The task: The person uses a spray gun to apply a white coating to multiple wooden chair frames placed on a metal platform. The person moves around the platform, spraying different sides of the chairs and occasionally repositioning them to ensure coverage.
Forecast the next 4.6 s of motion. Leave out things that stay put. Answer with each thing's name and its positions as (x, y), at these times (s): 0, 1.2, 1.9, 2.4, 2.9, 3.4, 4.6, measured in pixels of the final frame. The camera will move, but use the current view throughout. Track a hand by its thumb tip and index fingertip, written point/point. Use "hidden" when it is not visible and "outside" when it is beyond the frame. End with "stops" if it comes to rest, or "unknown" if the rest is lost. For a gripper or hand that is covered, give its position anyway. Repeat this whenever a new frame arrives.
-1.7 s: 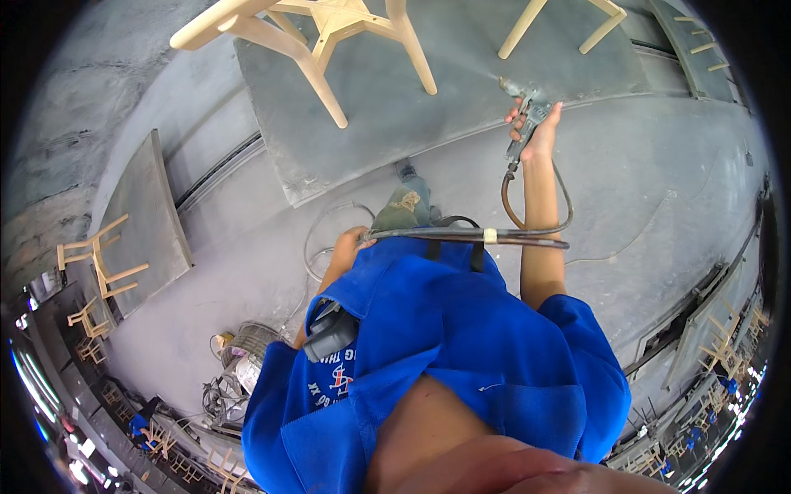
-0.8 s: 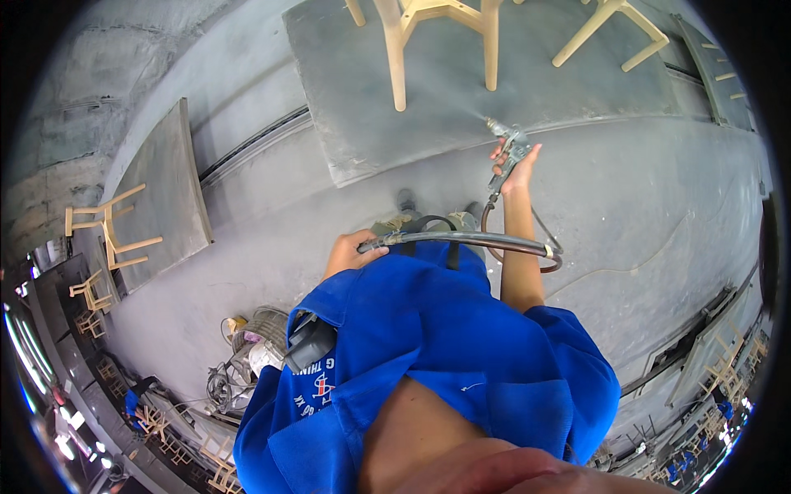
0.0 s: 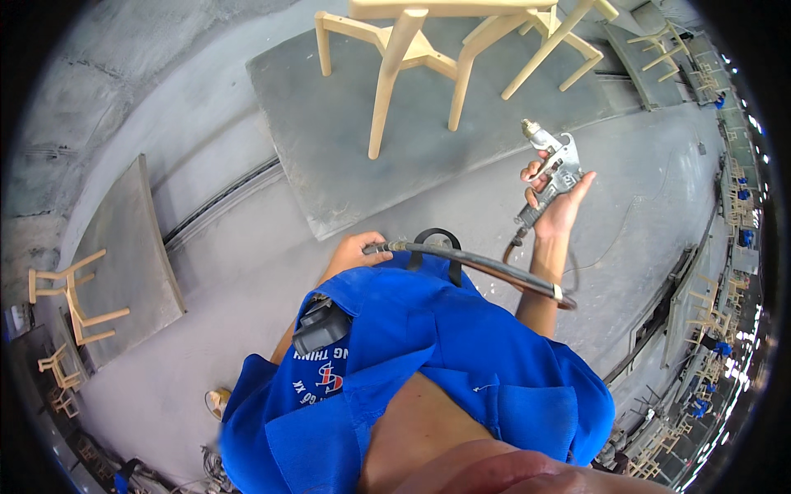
metal spray gun: (556, 167) (546, 240) (588, 213) (638, 179) (566, 150) (509, 170) (486, 161)
wooden chair frame: (408, 47) (400, 44) (427, 77) (417, 57) stops
grey and brown spray hoses: (554, 291) (526, 344) (531, 280) (584, 272) (501, 259) (485, 261) (508, 260)
left hand: (388, 255)/(385, 250) (320, 23)/(321, 12) (494, 109)/(468, 64) (487, 140)/(482, 125) (397, 271)/(391, 272) (392, 269)/(388, 276) (377, 247)/(369, 249)
right hand: (599, 174)/(538, 153) (569, 247)/(527, 243) (605, 222)/(575, 218) (665, 227)/(630, 171) (593, 153)/(557, 145) (505, 163)/(503, 176) (512, 154)/(476, 162)

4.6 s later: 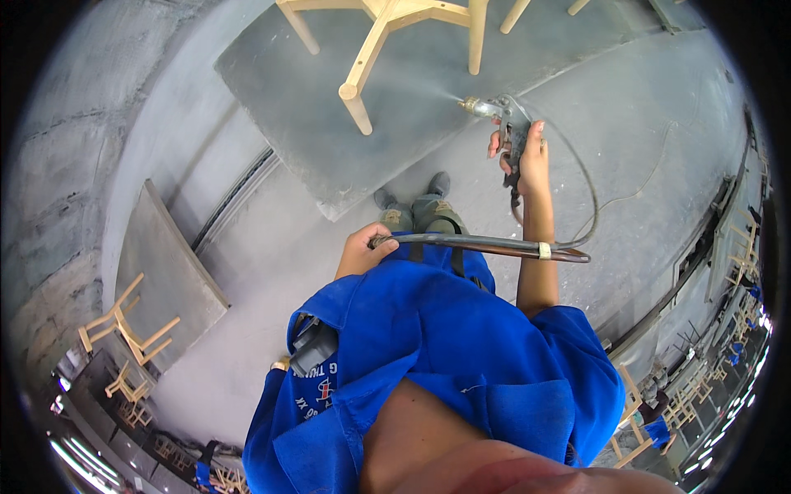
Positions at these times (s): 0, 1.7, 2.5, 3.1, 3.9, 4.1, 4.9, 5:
metal spray gun: (509, 127) (467, 125) (504, 16) (480, 205) (550, 161) (582, 163) (575, 139) (573, 131)
wooden chair frame: (398, 10) (398, 10) (398, 10) (396, 5) (377, 67) (378, 51) (394, 13) (394, 13)
grey and brown spray hoses: (544, 251) (459, 212) (462, 277) (431, 278) (492, 231) (527, 233) (539, 204) (552, 192)
left hand: (397, 243)/(389, 244) (407, 225)/(398, 229) (361, 234)/(365, 229) (363, 49)/(351, 60) (395, 117)/(392, 132) (431, 89)/(430, 105) (429, 223)/(423, 230) (440, 212)/(435, 221)
right hand: (541, 117)/(498, 128) (491, 142)/(464, 116) (486, 33)/(513, 15) (496, 215)/(470, 215) (563, 167)/(538, 168) (604, 172)/(567, 167) (595, 135)/(566, 137) (594, 126)/(564, 129)

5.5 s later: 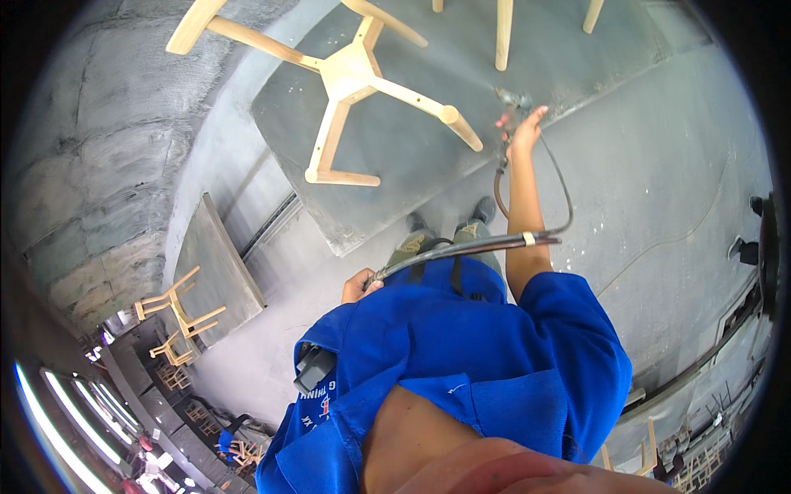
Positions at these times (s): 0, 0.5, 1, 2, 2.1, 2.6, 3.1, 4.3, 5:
metal spray gun: (517, 109) (486, 96) (366, 131) (404, 202) (395, 224) (465, 280) (498, 279) (506, 155) (458, 212)
wooden chair frame: (349, 72) (349, 72) (349, 72) (349, 72) (349, 72) (349, 72) (365, 118) (366, 79) (366, 79)
grey and brown spray hoses: (529, 238) (476, 278) (383, 277) (423, 309) (402, 336) (358, 335) (455, 348) (511, 301) (486, 287)
left hand: (381, 278)/(376, 285) (346, 262)/(341, 266) (295, 267)/(294, 271) (310, 269)/(315, 273) (310, 272)/(315, 275) (323, 272)/(326, 271) (334, 147)/(330, 153) (352, 199)/(360, 204) (388, 305)/(391, 306)
right hand: (547, 106)/(511, 109) (541, 117)/(465, 91) (404, 132)/(359, 128) (418, 198)/(406, 204) (403, 222)/(399, 221) (478, 316)/(470, 262) (525, 289)/(499, 272) (545, 150)/(504, 156) (459, 207)/(461, 218)

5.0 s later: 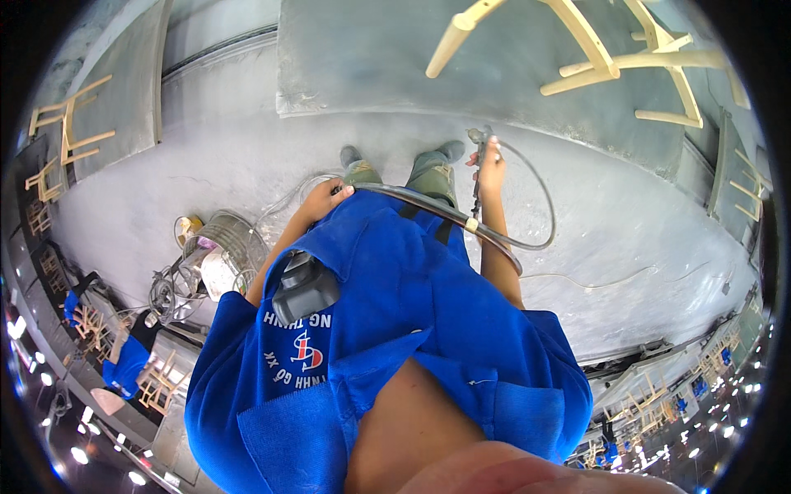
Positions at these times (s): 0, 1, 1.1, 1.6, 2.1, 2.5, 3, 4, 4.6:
metal spray gun: (482, 142) (408, 93) (386, 34) (355, 110) outside hidden hidden (717, 113) (564, 221)
grey and brown spray hoses: (472, 225) (379, 270) (373, 262) (386, 162) (326, 274) (351, 260) (584, 309) (620, 298) (577, 309)
left hand: (351, 189)/(344, 192) (293, 190)/(301, 186) (282, 194)/(293, 188) (274, 191)/(286, 188) (292, 186)/(295, 184) (282, 198)/(287, 193) (288, 248)/(299, 226) (423, 260)/(416, 239) (475, 217)/(466, 202)
right hand: (492, 139)/(477, 148) (385, 98)/(405, 88) (367, 52)/(385, 35) (345, 96)/(357, 97) (266, 13)/outside unknown

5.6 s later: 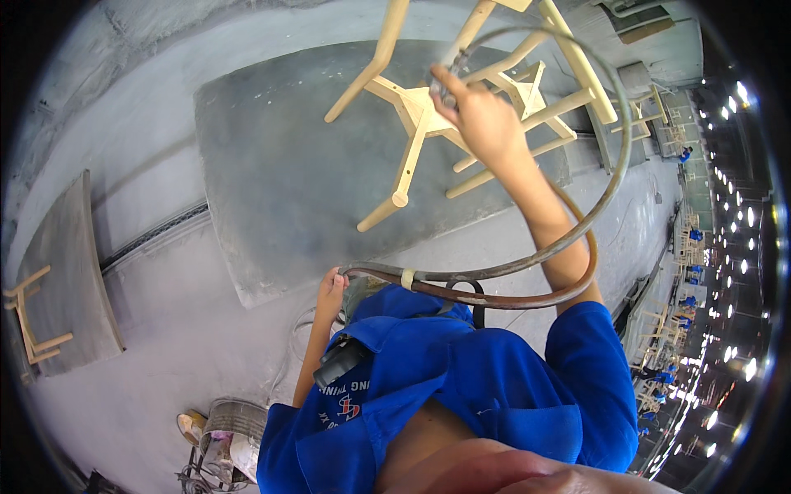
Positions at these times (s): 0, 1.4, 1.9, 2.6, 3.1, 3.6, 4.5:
metal spray gun: (447, 84) (558, 325) (578, 304) (605, 227) (620, 194) (603, 164) (627, 208)
wooden chair frame: (528, 99) (528, 99) (535, 104) (533, 109) (558, 136) (553, 131) (515, 103)
grey and brown spray hoses: (408, 279) (521, 342) (555, 309) (589, 242) (605, 224) (596, 214) (611, 244)
left hand: (343, 273)/(348, 268) (701, 269)/(717, 248) (601, 91)/(591, 59) (598, 147)/(584, 121) (623, 151)/(614, 129) (628, 119)/(609, 102) (574, 26)/(557, 13)
right hand: (439, 98)/(439, 70) (560, 327)/(554, 323) (577, 302)/(573, 304) (612, 230)/(597, 228) (630, 195)/(613, 191) (612, 160)/(599, 158) (638, 210)/(622, 201)

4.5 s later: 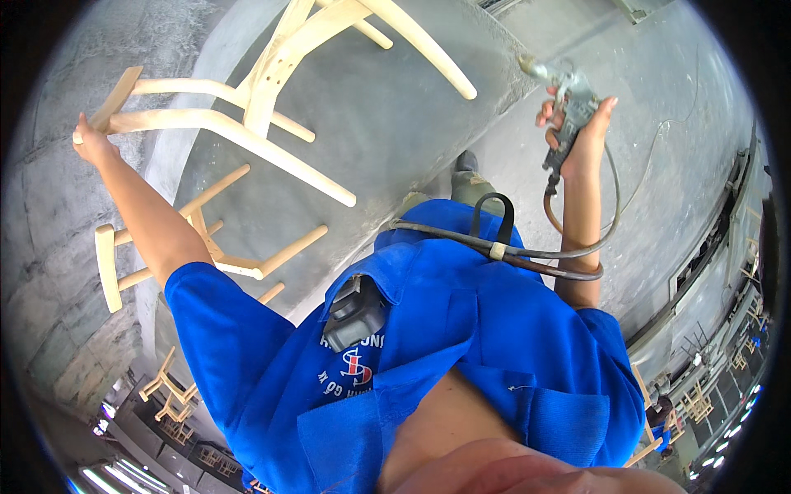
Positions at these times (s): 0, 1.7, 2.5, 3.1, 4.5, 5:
metal spray gun: (570, 105) (373, 252) (405, 238) (336, 166) (564, 140) (685, 144)
wooden chair frame: (274, 68) hidden (236, 131) (245, 151) (300, 77) (402, 22)
grey and brown spray hoses: (497, 251) (423, 329) (455, 298) (418, 247) (513, 244) (586, 270)
right hand: (616, 99)/(550, 89) (389, 292)/(381, 232) (410, 253)/(415, 220) (333, 190)/(337, 154) (592, 134)/(552, 133) (722, 176)/(668, 121)

